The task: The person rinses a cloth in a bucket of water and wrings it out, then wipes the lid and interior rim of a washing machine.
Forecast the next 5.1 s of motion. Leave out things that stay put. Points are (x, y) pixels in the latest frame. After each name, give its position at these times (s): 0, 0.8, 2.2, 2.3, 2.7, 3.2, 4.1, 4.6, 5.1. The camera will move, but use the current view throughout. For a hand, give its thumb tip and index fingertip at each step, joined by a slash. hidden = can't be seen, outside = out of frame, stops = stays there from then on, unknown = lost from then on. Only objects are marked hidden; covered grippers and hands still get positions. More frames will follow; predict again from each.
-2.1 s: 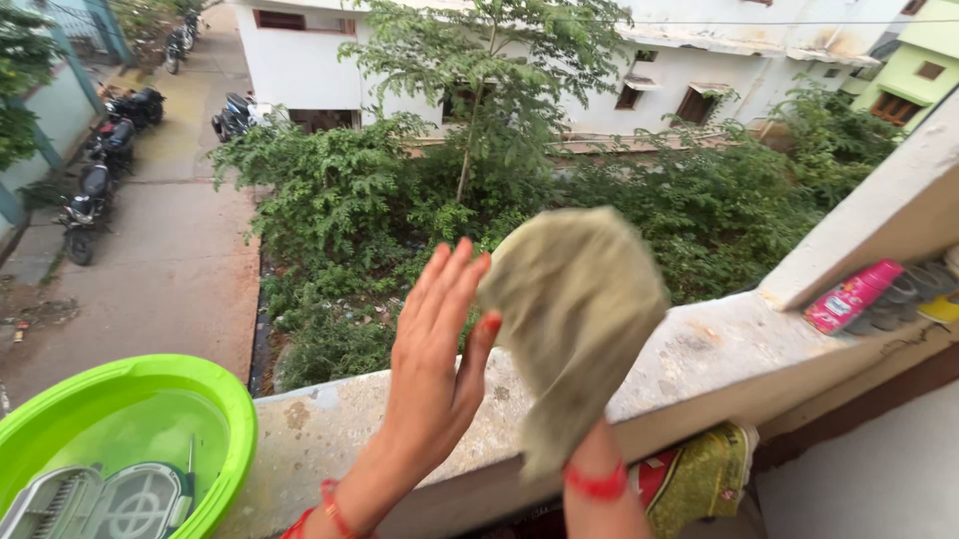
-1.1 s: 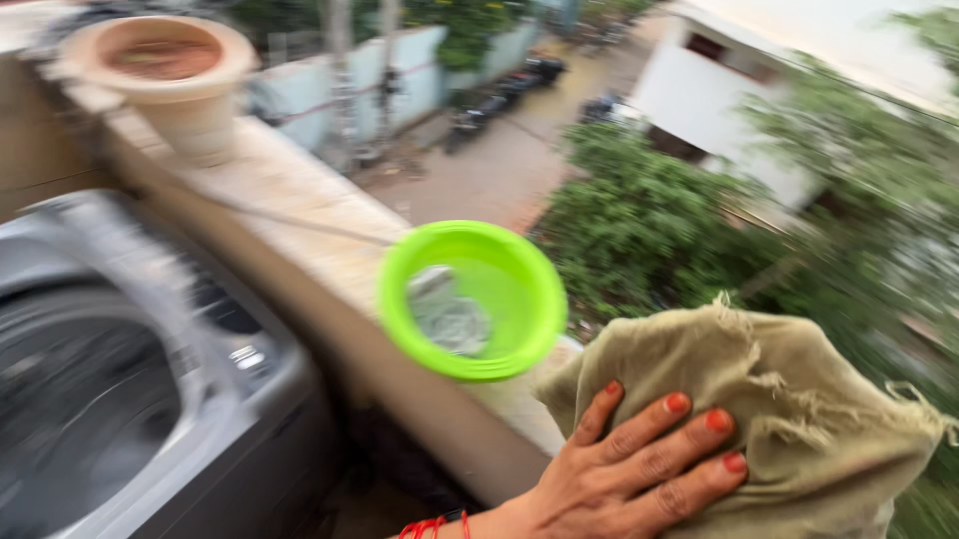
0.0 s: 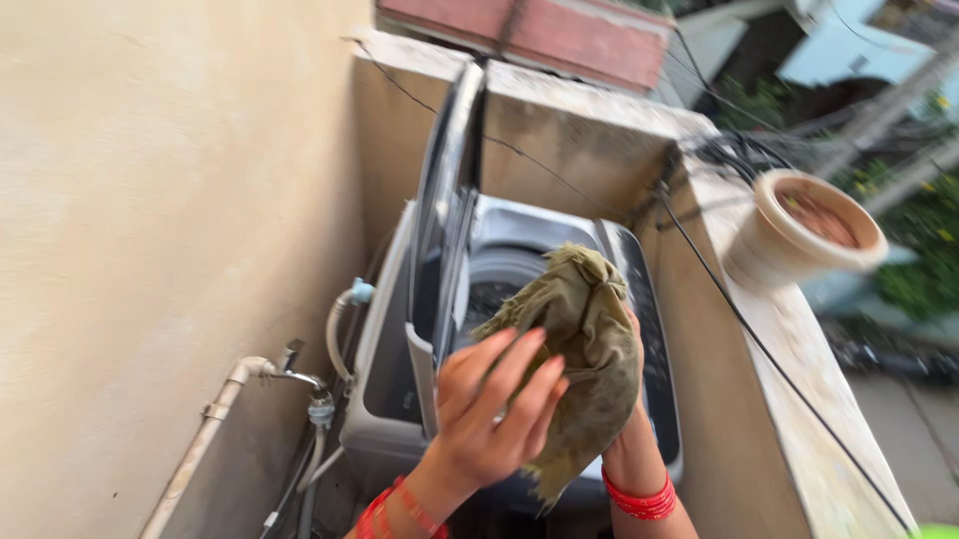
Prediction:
olive green cloth: (577, 352) (514, 189) (507, 118) (508, 119) (509, 121) (518, 122) (520, 147) (522, 158) (516, 221)
left hand: (558, 384)/(550, 360) (514, 314)/(480, 273) (505, 324)/(459, 276) (501, 327)/(459, 281) (493, 324)/(456, 271) (503, 319)/(467, 261) (517, 326)/(482, 268) (507, 320)/(477, 261) (504, 336)/(469, 287)
right hand: (603, 294)/(572, 279) (509, 225)/(486, 211) (516, 62)/(501, 71) (515, 56)/(503, 63) (512, 55)/(504, 63) (517, 63)/(506, 67) (510, 106)/(513, 109) (503, 122)/(509, 119) (486, 193)/(498, 181)

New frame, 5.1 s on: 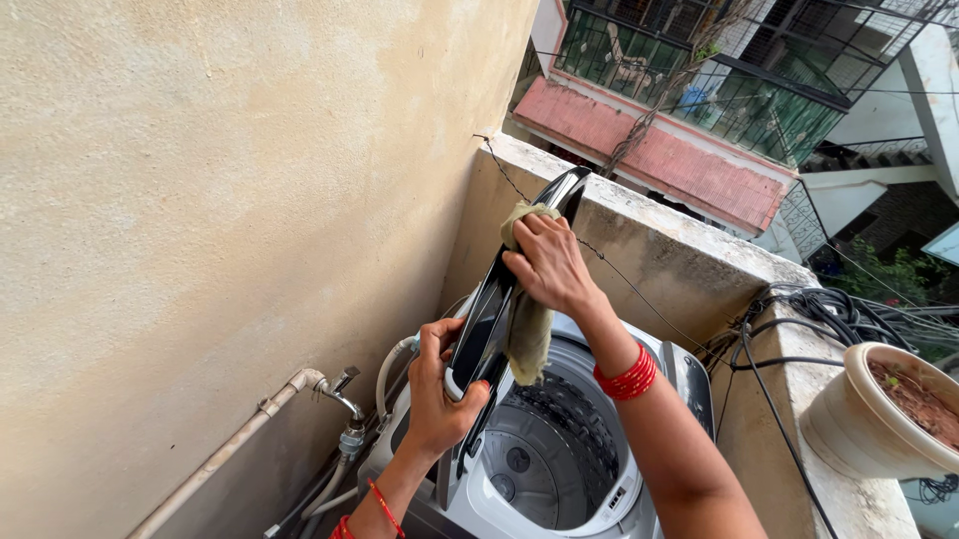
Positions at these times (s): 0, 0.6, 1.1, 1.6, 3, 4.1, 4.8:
olive green cloth: (529, 284) (504, 309) (476, 328) (561, 343) (551, 189) (538, 283) (563, 240)
left hand: (479, 379)/(462, 326) (476, 378)/(462, 321) (490, 364)/(469, 328) (431, 301)/(464, 284) (443, 305)/(446, 301) (442, 301)/(446, 294) (450, 316)/(456, 310)
right hand: (508, 252)/(524, 246) (479, 290)/(493, 282) (437, 353)/(445, 344) (600, 355)/(583, 306) (572, 162)/(566, 145) (542, 243)/(543, 249) (584, 203)/(564, 198)

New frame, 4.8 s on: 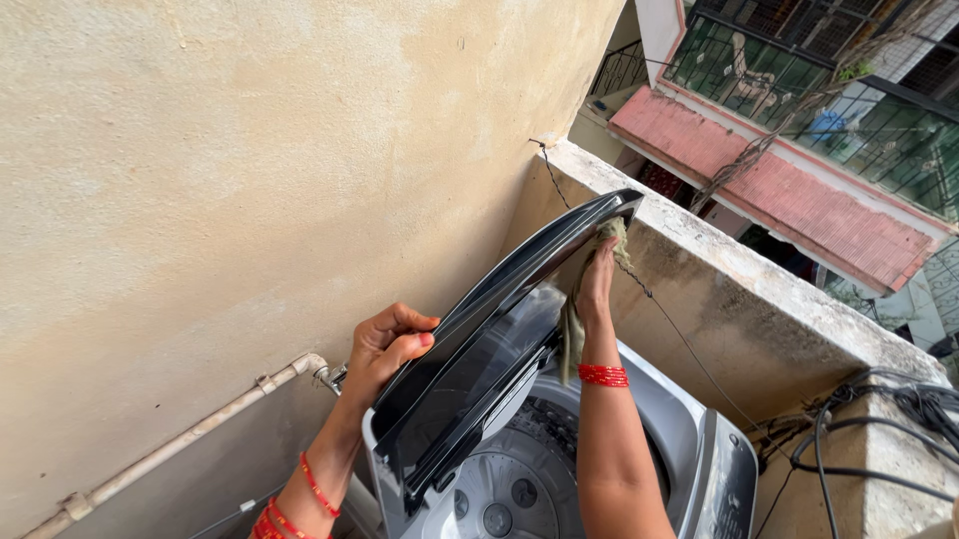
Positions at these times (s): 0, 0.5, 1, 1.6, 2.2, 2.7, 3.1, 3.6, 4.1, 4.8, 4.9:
olive green cloth: (592, 277) (549, 331) (468, 414) (448, 446) (440, 428) (423, 482) (417, 514) (583, 441) (596, 501) outside (543, 492)
left hand: (426, 338)/(433, 332) (437, 340)/(446, 335) (433, 339)/(442, 335) (424, 344)/(435, 336) (433, 345)/(444, 334) (420, 340)/(432, 330) (410, 338)/(421, 326) (512, 508)/(498, 452) (522, 456)/(514, 463) (574, 473)/(561, 461) (545, 425)/(534, 406)
right hand: (619, 241)/(603, 232) (541, 329)/(545, 308) (440, 430)/(444, 392) (423, 480)/(419, 449) (420, 478)/(439, 407) (385, 503)/(412, 455) (423, 517)/(423, 489) (630, 499)/(587, 408) (716, 513)/(689, 439) (580, 488)/(573, 476) (584, 474)/(576, 449)

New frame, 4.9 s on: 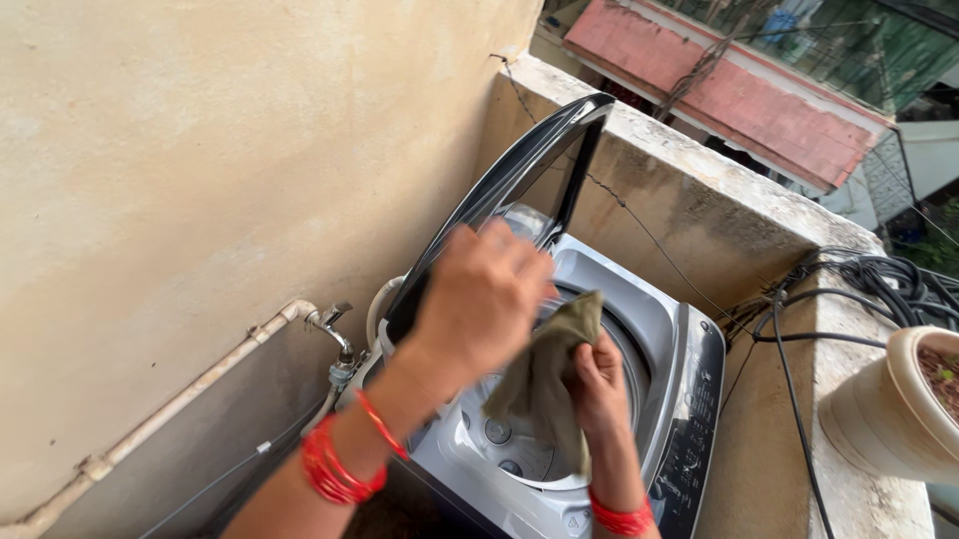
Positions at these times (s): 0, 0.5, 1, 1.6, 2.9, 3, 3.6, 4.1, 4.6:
olive green cloth: (548, 371) (454, 349) (458, 371) (480, 290) (545, 220) (547, 223) (540, 251) (524, 283) (459, 356)
left hand: (547, 295)/(536, 280) (491, 249)/(499, 225) (493, 252)/(506, 211) (465, 275)/(481, 215) (461, 270)/(482, 209) (461, 269)/(482, 209) (461, 266)/(483, 207) (456, 263)/(478, 207) (452, 265)/(476, 212)
right hand: (584, 350)/(575, 331) (432, 397)/(413, 362) (441, 402)/(424, 366) (456, 305)/(461, 268) (556, 191)/(568, 173) (559, 187)/(569, 174) (547, 234)/(559, 215) (529, 281)/(525, 259) (477, 383)/(456, 356)

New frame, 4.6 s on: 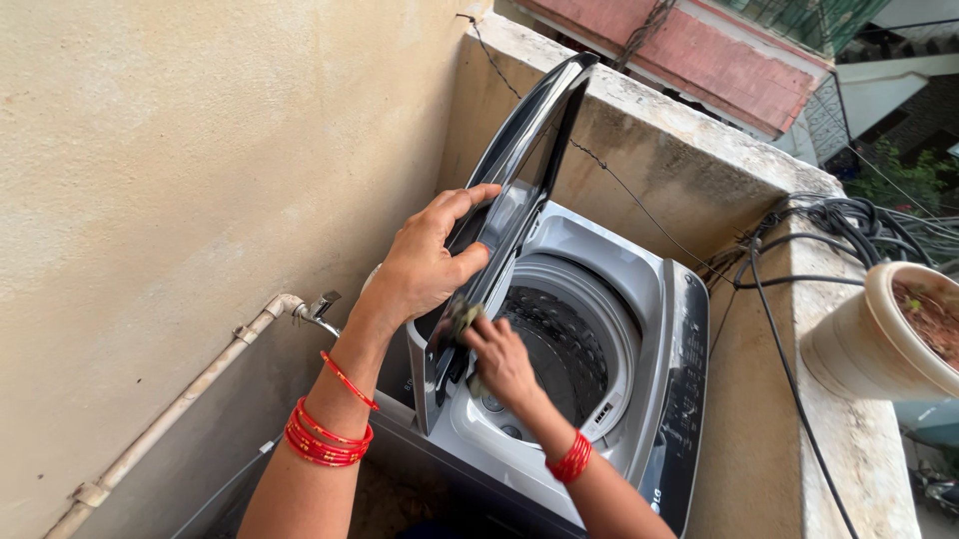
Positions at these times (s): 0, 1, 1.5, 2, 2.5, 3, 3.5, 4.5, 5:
olive green cloth: (469, 332) (526, 223) (482, 318) (490, 274) (543, 172) (511, 213) (486, 304) (485, 341) (566, 339)
left hand: (477, 246)/(496, 189) (479, 245)/(495, 186) (486, 239)/(503, 181) (485, 239)/(499, 180) (491, 236)/(502, 181) (498, 233)/(507, 180) (490, 243)/(502, 188) (474, 256)/(482, 199) (469, 243)/(464, 201)
right hand: (489, 357)/(466, 333) (518, 217)/(534, 198) (464, 333)/(472, 315) (501, 241)/(504, 229) (563, 125)/(571, 109) (507, 232)/(505, 225) (449, 336)/(438, 320) (473, 381)/(449, 383) (628, 287)/(596, 283)

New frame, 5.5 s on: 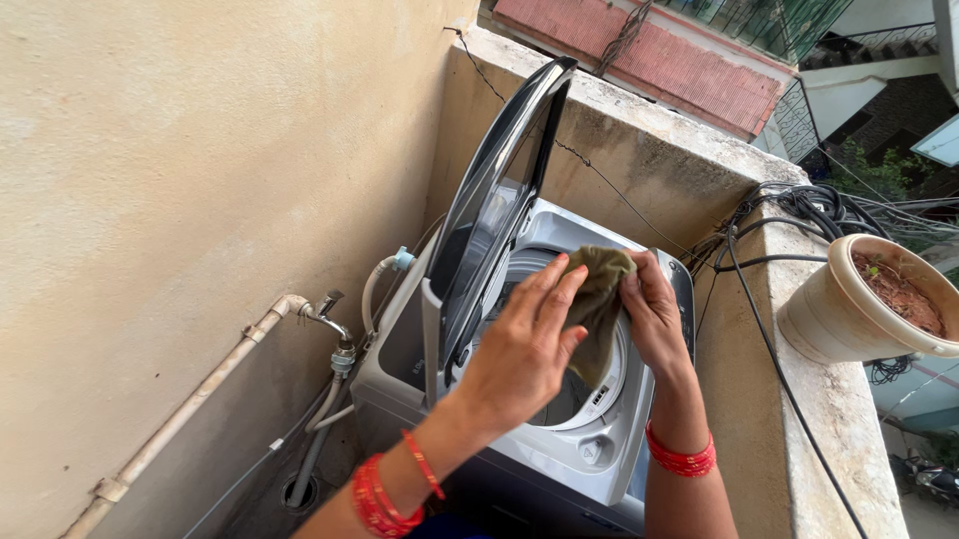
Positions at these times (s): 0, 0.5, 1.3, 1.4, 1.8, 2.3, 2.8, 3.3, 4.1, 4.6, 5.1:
olive green cloth: (595, 304) (562, 375) (571, 229) (521, 182) (455, 252) (513, 182) (546, 109) (576, 73) (585, 84) (554, 208) (539, 223)
left hand: (585, 325)/(580, 270) (557, 369)/(549, 360) (467, 301)/(441, 260) (465, 301)/(438, 260) (475, 300)/(424, 246) (541, 263)/(499, 208) (526, 228)/(492, 211) (512, 223)/(476, 208) (526, 216)/(528, 172) (534, 201)/(542, 160) (526, 210)/(538, 159)
right hand: (628, 272)/(614, 265) (548, 351)/(556, 326) (547, 238)/(584, 189) (516, 231)/(528, 177) (491, 289)/(456, 268) (546, 206)/(517, 181) (564, 116)/(542, 97) (588, 77)/(574, 51) (598, 80)/(601, 44) (557, 181)/(560, 156) (539, 222)/(532, 189)

